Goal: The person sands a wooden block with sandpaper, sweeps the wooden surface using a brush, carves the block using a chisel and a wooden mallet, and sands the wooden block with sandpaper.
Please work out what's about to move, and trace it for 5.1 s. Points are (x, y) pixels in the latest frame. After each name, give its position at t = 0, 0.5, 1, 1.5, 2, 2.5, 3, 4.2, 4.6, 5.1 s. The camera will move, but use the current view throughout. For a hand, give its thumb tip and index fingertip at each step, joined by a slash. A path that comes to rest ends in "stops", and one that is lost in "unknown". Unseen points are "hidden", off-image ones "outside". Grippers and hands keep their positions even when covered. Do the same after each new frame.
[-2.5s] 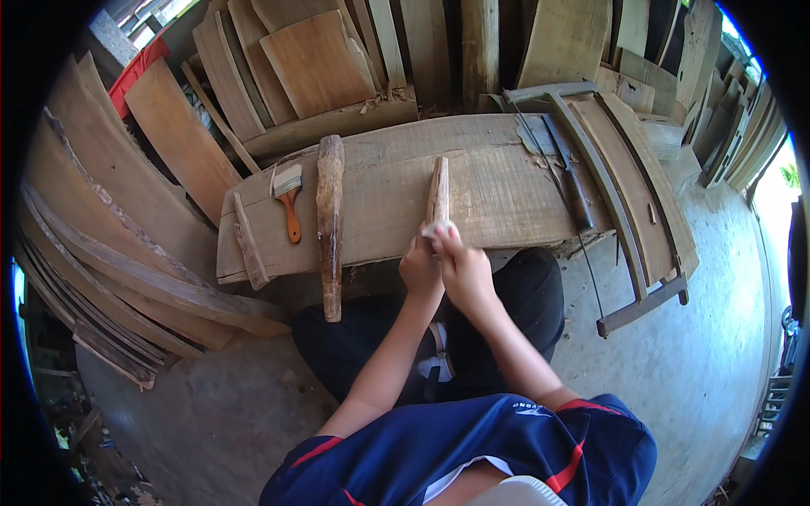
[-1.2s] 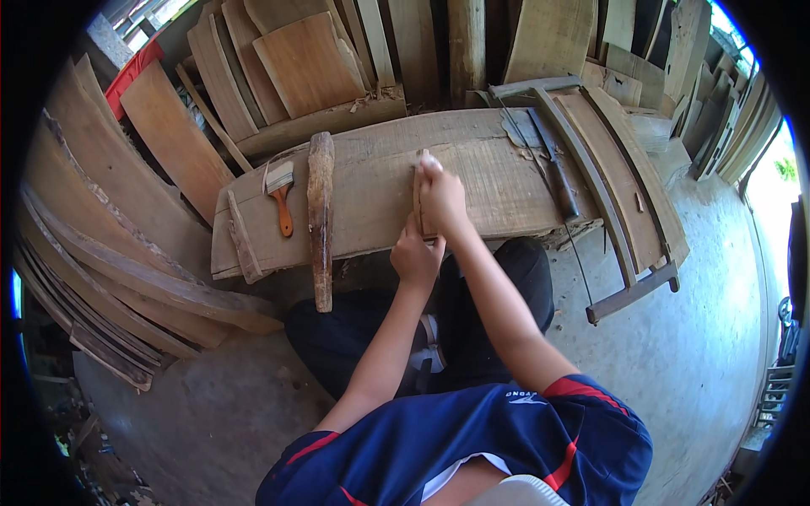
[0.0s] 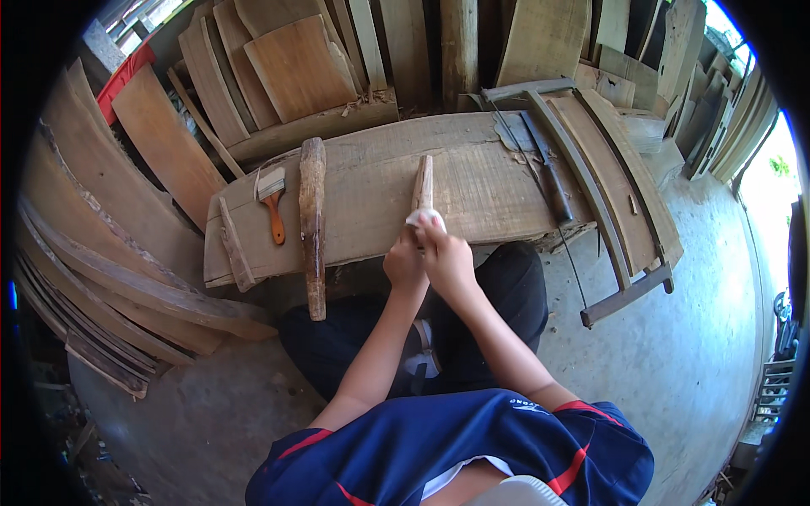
small pale wooden block: (423, 200) (424, 201) (421, 191) (421, 205) (425, 203) (427, 207) (406, 219) (415, 194) stops
piece of sandpaper: (423, 220) (422, 229) (423, 206) (425, 189) (431, 161) (461, 221) (473, 227) (419, 180) (422, 161) (421, 158)
left hand: (430, 238)/(411, 230) (428, 236)/(411, 227) (436, 241)/(414, 224) (435, 244)/(415, 222) (440, 237)/(418, 221) (435, 232)/(409, 210) (443, 239)/(420, 203) (415, 211)/(402, 186) (419, 206)/(407, 183) (420, 209)/(410, 184)
right hand: (420, 227)/(419, 216) (424, 240)/(421, 227) (422, 217)/(421, 203) (420, 198)/(420, 189) (424, 171)/(424, 174) (470, 228)/(470, 229) (480, 222)/(477, 228) (416, 192)/(413, 183) (418, 173)/(417, 167) (419, 164)/(419, 160)

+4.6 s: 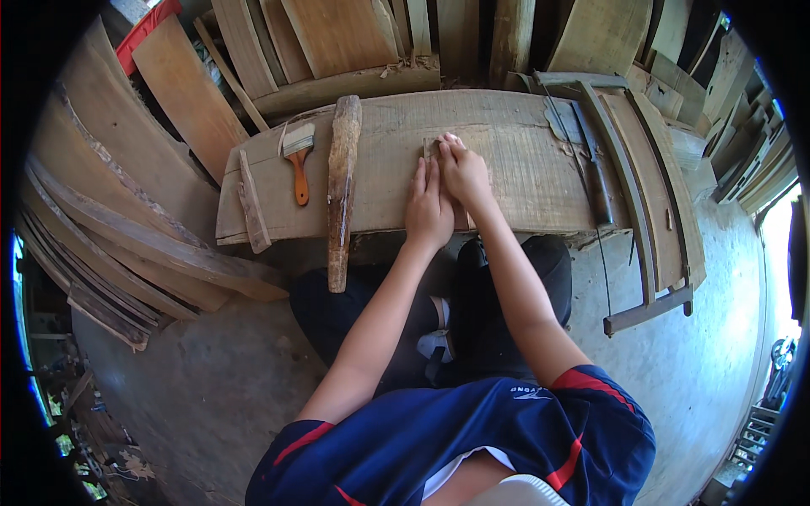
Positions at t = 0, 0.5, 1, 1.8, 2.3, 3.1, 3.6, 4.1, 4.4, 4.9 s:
piece of sandpaper: (448, 139) (447, 135) (451, 135) (445, 192) (450, 189) (448, 136) (449, 134) (452, 131) (450, 180) (453, 184)
right hand: (443, 151)/(441, 145) (445, 141)/(445, 137) (449, 142)/(450, 140) (444, 196)/(441, 185) (446, 192)/(444, 182) (448, 149)/(447, 142) (446, 141)/(447, 135) (451, 139)/(452, 133) (448, 187)/(446, 174) (449, 191)/(447, 178)

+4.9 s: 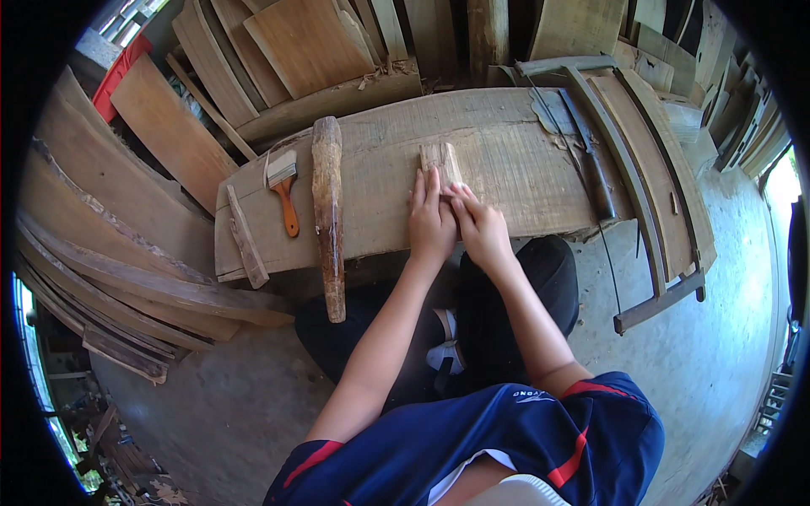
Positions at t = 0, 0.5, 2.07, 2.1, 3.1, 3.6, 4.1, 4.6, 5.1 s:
piece of sandpaper: (456, 191) (455, 189) (456, 140) (453, 137) (455, 134) (451, 139) (454, 140) (455, 138) (451, 145)
left hand: (443, 194)/(431, 167) (443, 195)/(433, 166) (456, 189)/(446, 162) (454, 190)/(444, 162) stops
right hand: (452, 199)/(449, 185) (456, 195)/(454, 184) (460, 142)/(459, 139) (457, 144)/(456, 141) (451, 142)/(454, 137) (449, 148)/(450, 145) (448, 151)/(449, 147) (451, 146)/(453, 142) (453, 154)/(455, 149)

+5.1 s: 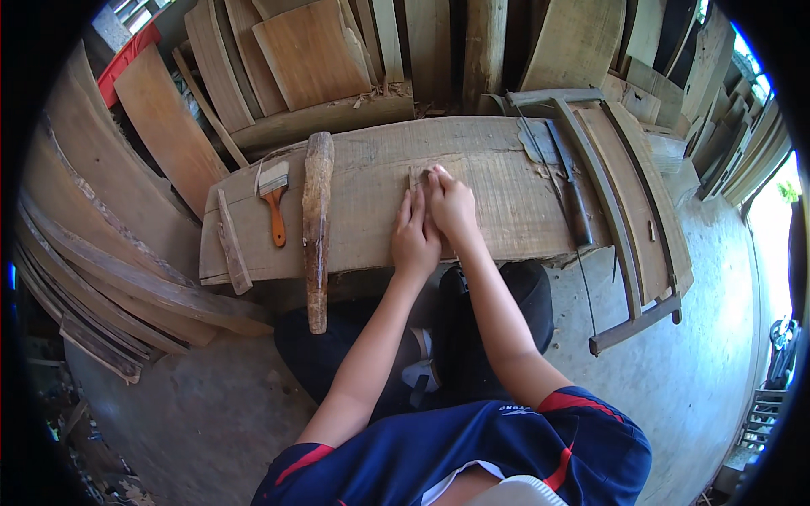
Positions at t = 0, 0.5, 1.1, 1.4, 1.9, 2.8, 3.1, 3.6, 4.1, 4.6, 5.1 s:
piece of sandpaper: (433, 171) (434, 172) (430, 191) (434, 168) (434, 167) (434, 167) (431, 201) (434, 202) (434, 200) (435, 188) (432, 187)
right hand: (434, 179)/(436, 175) (432, 185)/(432, 182) (430, 197)/(430, 188) (433, 179)/(434, 174) (434, 174)/(436, 172) (432, 174)/(435, 172) (427, 206)/(429, 198) (430, 207)/(430, 200) (432, 204)/(432, 199) (432, 195)/(432, 185) (429, 194)/(430, 186)

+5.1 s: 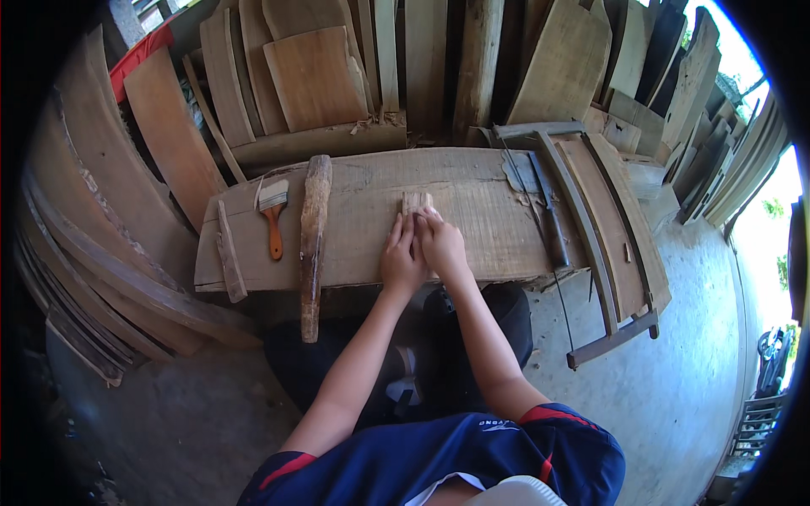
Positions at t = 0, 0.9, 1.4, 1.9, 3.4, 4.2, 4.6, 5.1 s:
piece of sandpaper: (425, 213) (427, 205) (428, 200) (427, 198) (424, 196) (483, 188) (493, 210) (493, 210)
right hand: (422, 219)/(423, 211) (426, 216)/(426, 210) (422, 211)/(425, 204) (426, 204)/(428, 201) (422, 201)/(425, 198) (478, 196)/(479, 185) (471, 240)/(478, 230) (414, 282)/(417, 268)

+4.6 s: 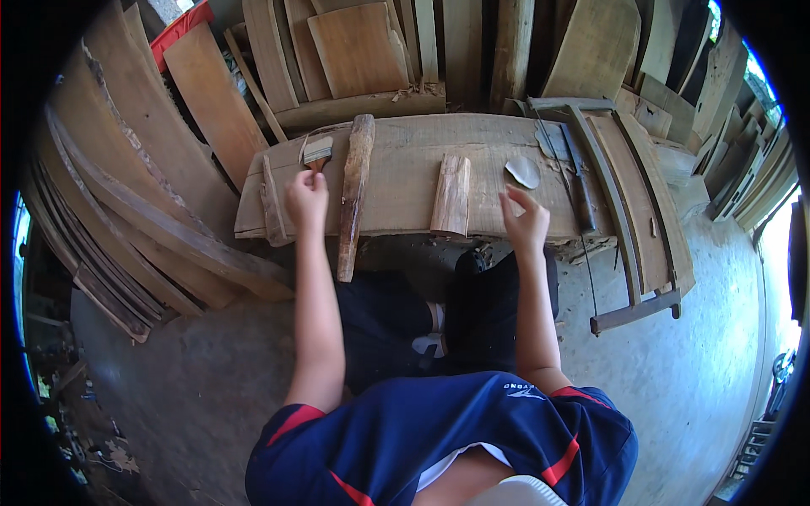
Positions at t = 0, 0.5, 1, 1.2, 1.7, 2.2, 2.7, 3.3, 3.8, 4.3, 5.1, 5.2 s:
small pale wooden block: (452, 195) (452, 195) (452, 195) (454, 207) (454, 196) (456, 192) (455, 193) (457, 194) (457, 194) (457, 194) (466, 194) (480, 194)
orange-handled brush: (316, 164) (328, 161) (394, 123) (458, 179) (464, 195) (461, 149) (458, 106) (316, 183) stops
long dark chisel knife: (578, 175) (578, 175) (578, 175) (578, 175) (578, 175) (578, 175) (578, 175) (578, 175) (578, 177) (417, 204) (420, 238) (418, 239)
left hand: (332, 172)/(321, 172) (327, 176)/(314, 175) (376, 135)/(371, 127) (439, 164)/(440, 149) (458, 164)/(458, 150) (463, 144)/(462, 138) (447, 121)/(444, 116) (317, 206)/(311, 193) (327, 223)/(305, 209) (448, 229)/(464, 224) (435, 275)/(428, 274) (433, 275)/(427, 272)
right hand: (506, 197)/(513, 189) (452, 231)/(455, 218) (470, 236)/(473, 226) (453, 237)/(458, 223) (448, 237)/(452, 229) (449, 233)/(451, 228) (448, 233)/(450, 229) (544, 209)/(553, 200) (576, 194)/(586, 194) (442, 258)/(452, 231) (469, 216)/(465, 228) (488, 210)/(496, 223)

